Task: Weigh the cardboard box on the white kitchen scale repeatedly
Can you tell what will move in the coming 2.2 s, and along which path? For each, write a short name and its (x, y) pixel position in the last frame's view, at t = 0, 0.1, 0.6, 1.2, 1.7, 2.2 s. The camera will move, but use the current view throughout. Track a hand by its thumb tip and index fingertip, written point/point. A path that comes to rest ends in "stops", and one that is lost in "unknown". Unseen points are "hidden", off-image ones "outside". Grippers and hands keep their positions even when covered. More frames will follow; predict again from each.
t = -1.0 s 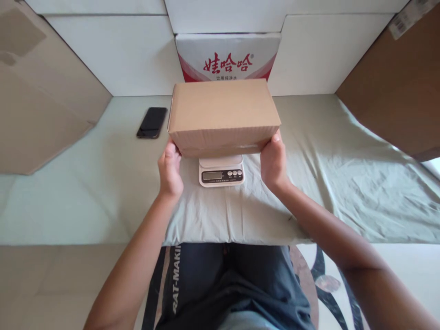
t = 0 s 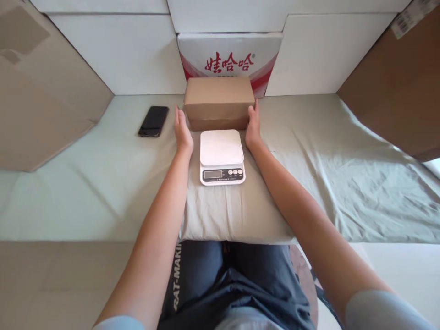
small brown cardboard box: (219, 104) (220, 104) (220, 104) (219, 104) (224, 92) (224, 126)
left hand: (175, 108)/(183, 105) (170, 110)/(175, 105) (170, 109)/(180, 106) (177, 109)/(191, 107) (164, 121)/(185, 108) (168, 152)/(186, 137)

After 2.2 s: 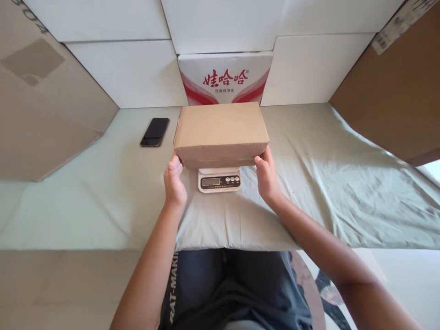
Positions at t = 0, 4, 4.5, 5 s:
right hand: (254, 155)/(251, 135) (273, 143)/(265, 136) (272, 143)/(262, 135) (273, 147)/(261, 136)

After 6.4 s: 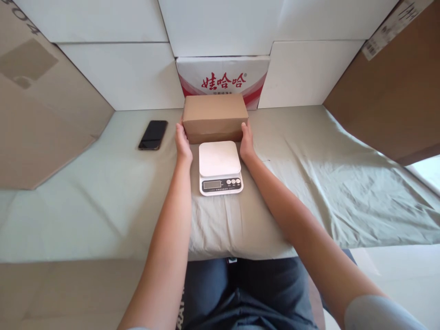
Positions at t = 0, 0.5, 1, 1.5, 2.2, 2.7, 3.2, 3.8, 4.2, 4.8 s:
small brown cardboard box: (214, 119) (215, 118) (216, 118) (220, 135) (221, 140) (220, 140) (220, 140) (220, 140) (221, 140) (222, 122)
left hand: (172, 120)/(186, 113) (173, 125)/(186, 119) (176, 123)/(189, 121) (168, 165)/(187, 149) (170, 170)/(186, 151) (147, 162)/(167, 143) (154, 161)/(174, 144) (156, 164)/(176, 145) (154, 170)/(180, 146) (156, 157)/(185, 132)
right hand: (243, 121)/(239, 114) (245, 121)/(241, 115) (244, 118)/(239, 114) (258, 155)/(252, 134) (259, 158)/(254, 137) (281, 145)/(272, 135) (278, 147)/(269, 136) (273, 150)/(266, 134) (271, 155)/(259, 133) (273, 142)/(260, 117)

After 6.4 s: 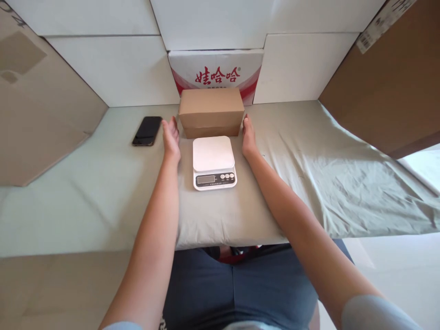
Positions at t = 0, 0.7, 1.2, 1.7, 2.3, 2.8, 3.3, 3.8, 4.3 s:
small brown cardboard box: (212, 113) (207, 101) (217, 127) (215, 132) stops
left hand: (159, 121)/(173, 114) (155, 112)/(177, 106) (160, 158)/(183, 139) (162, 157)/(182, 142) (154, 152)/(169, 134) (160, 153)/(176, 137) (160, 153)/(176, 138) stops
right hand: (245, 116)/(244, 112) (240, 110)/(236, 97) (255, 152)/(249, 133) (255, 150)/(245, 136) (266, 144)/(258, 130) (262, 144)/(253, 133) (261, 143)/(250, 136) (260, 144)/(247, 138) (259, 144)/(246, 139)

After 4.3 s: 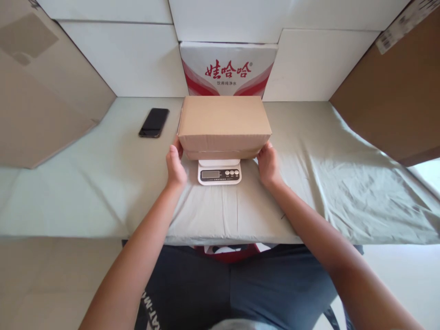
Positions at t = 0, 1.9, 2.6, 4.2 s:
small brown cardboard box: (224, 128) (224, 105) (220, 106) (217, 102)
left hand: (168, 145)/(186, 133) (169, 122)/(190, 119) (177, 114)/(196, 109) (169, 111)/(185, 105)
right hand: (268, 142)/(254, 137) (268, 121)/(254, 109) (250, 111)/(248, 106) unknown

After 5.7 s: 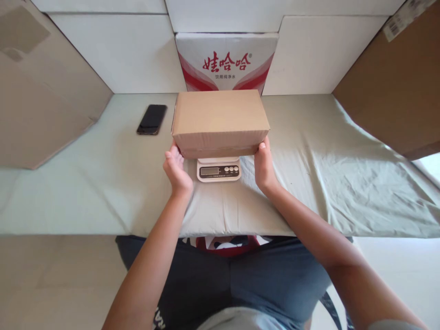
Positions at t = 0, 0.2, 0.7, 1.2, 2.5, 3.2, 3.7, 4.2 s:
small brown cardboard box: (220, 124) (220, 125) (220, 125) (220, 125) (221, 125) (218, 113) (217, 90) (218, 103)
left hand: (163, 150)/(179, 132) (152, 148)/(166, 130) (152, 139)/(174, 127) (157, 141)/(179, 129) (160, 149)/(181, 133) (152, 143)/(178, 128) (166, 93)/(188, 100) (176, 105)/(192, 108)
right hand: (262, 143)/(254, 124) (276, 138)/(272, 122) (276, 130)/(259, 127) (274, 130)/(256, 128) (267, 140)/(255, 118) (263, 135)/(253, 113) (251, 98)/(248, 84) (240, 114)/(253, 105)

